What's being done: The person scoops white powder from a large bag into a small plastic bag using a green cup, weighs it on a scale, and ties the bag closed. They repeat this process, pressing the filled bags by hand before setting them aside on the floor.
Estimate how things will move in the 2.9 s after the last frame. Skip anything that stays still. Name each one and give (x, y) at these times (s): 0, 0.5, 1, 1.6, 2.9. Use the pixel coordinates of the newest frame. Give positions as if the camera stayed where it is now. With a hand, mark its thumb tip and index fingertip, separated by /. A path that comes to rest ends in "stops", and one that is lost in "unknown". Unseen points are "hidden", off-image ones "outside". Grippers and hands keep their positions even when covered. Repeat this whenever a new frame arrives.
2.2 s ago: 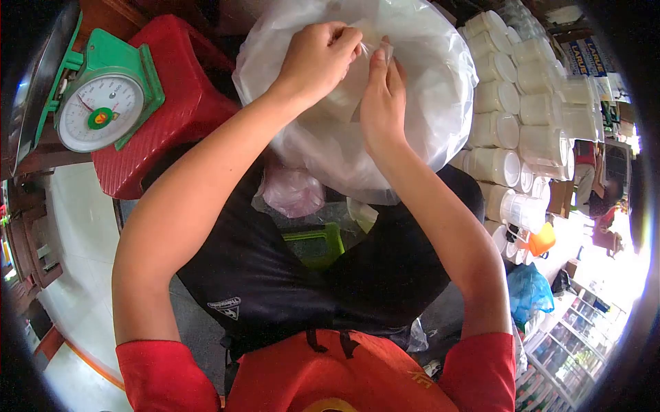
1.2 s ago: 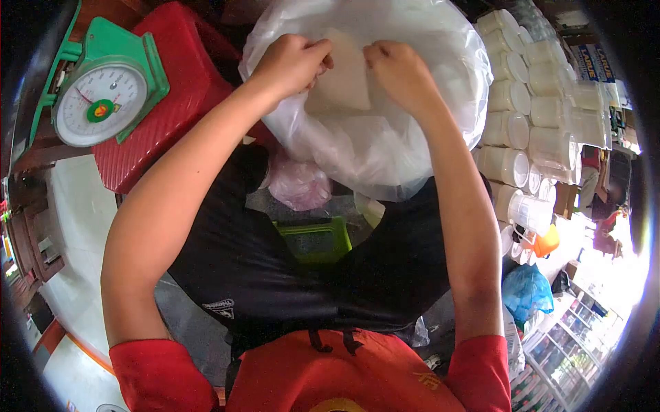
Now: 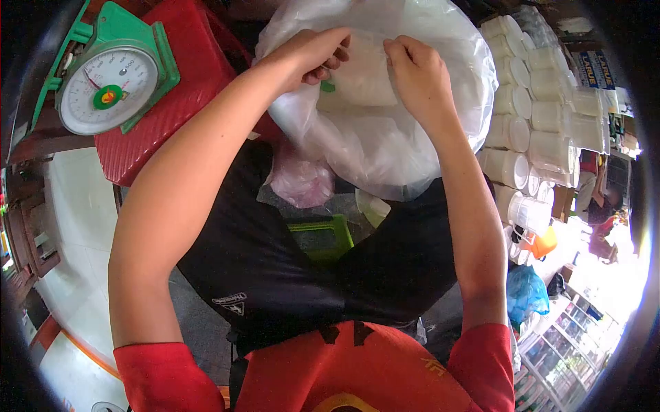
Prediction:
small clear bag of white powder: (363, 72) (369, 53) (378, 65) (353, 51) (362, 53)
left hand: (354, 37)/(348, 58) (348, 27)/(334, 52) (353, 28)/(331, 49) (340, 6)/(327, 12) (355, 11)/(342, 21)
right hand: (392, 42)/(390, 55) (407, 29)/(405, 45) (403, 28)/(403, 43) (396, 33)/(391, 40) (409, 38)/(408, 42)

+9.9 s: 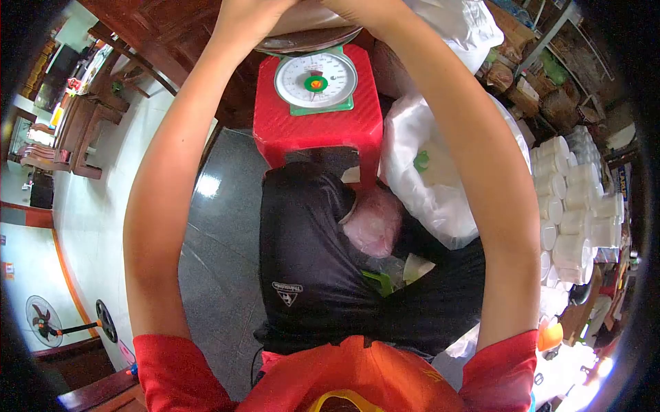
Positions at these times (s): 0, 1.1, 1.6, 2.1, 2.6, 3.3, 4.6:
small clear bag of white powder: (306, 16) (304, 18) (300, 4) (289, 4) (279, 4) (300, 8) outside
green scoop cup: (422, 161) (422, 161) (422, 161) (418, 168) (424, 165) (436, 159) hidden
right hand: outside outside (426, 165)/(429, 169) (424, 153)/(427, 155) (431, 170)/(435, 172) (439, 154)/(449, 175) unknown

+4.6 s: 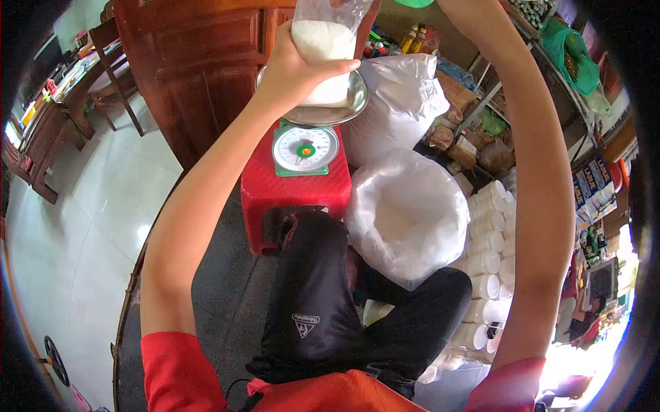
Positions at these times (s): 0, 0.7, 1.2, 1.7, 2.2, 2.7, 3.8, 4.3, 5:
small clear bag of white powder: (325, 54) (324, 53) (324, 54) (325, 53) (325, 57) (324, 62) (327, 59) (329, 39) (464, 220)
green scoop cup: (415, 2) outside hidden hidden hidden hidden (393, 214) (393, 214) hidden
left hand: (355, 68)/(307, 26) (353, 68)/(304, 26) (355, 65)/(298, 22) (352, 67)/(292, 20) unknown

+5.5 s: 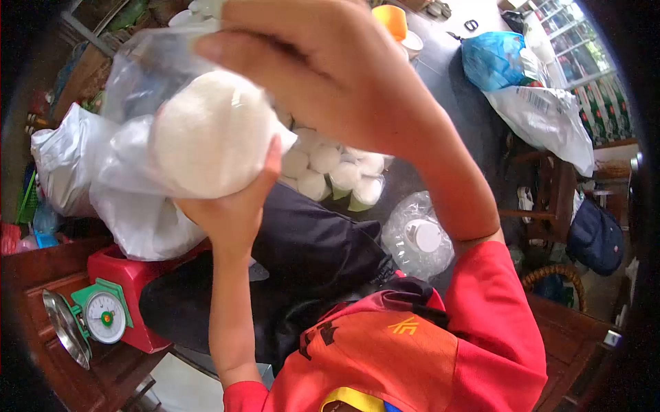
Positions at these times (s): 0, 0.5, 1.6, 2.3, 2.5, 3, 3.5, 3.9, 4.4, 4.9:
small clear bag of white powder: (206, 129) (448, 124) (404, 116) (393, 118) (393, 118) (393, 118) (393, 118) (393, 118) hidden hidden
left hand: (278, 144)/(184, 113) (396, 174)/(377, 140) (388, 178)/(377, 169) (385, 181)/(374, 171) (386, 184)/(375, 172) (365, 147)/(355, 139) (206, 282)/(184, 263) (189, 351)/(163, 342) (181, 356)/(180, 346) (201, 271)/(203, 268)
right hand: (212, 72)/(235, 53) (456, 106)/(460, 117) (403, 121)/(405, 131) (396, 135)/(399, 140) (398, 135)/(399, 141) (391, 127)/(399, 139) (277, 163)/(277, 131) (246, 341)/(208, 338) (201, 222)/(187, 183) (218, 276)/(218, 265)

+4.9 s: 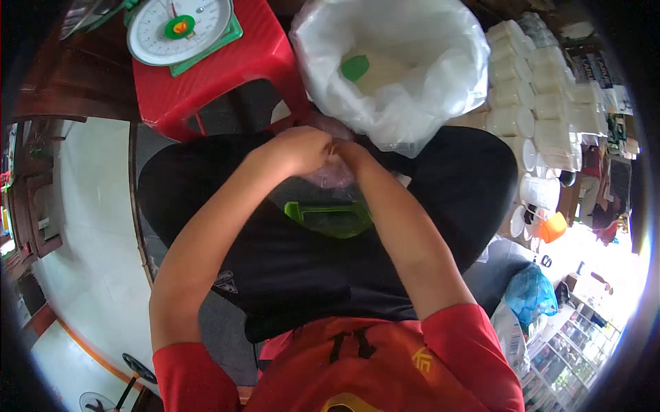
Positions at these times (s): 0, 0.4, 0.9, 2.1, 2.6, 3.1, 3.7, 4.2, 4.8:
empty clear plastic bag: hidden hidden hidden (357, 142) (413, 33) outside outside outside (454, 17)
left hand: (325, 154)/(320, 150) (324, 174)/(325, 167) (326, 151)/(321, 144) (331, 145)/(328, 115) (398, 20)/(396, 28) outside outside outside/(395, 5) (439, 0)/(414, 10)
right hand: (304, 164)/(310, 155) (322, 166)/(328, 164) (319, 169)/(326, 169) (366, 120)/(363, 111) (519, 179)/(536, 167) (409, 51)/(386, 60) outside (422, 9)/(404, 12) (467, 12)/(446, 17)

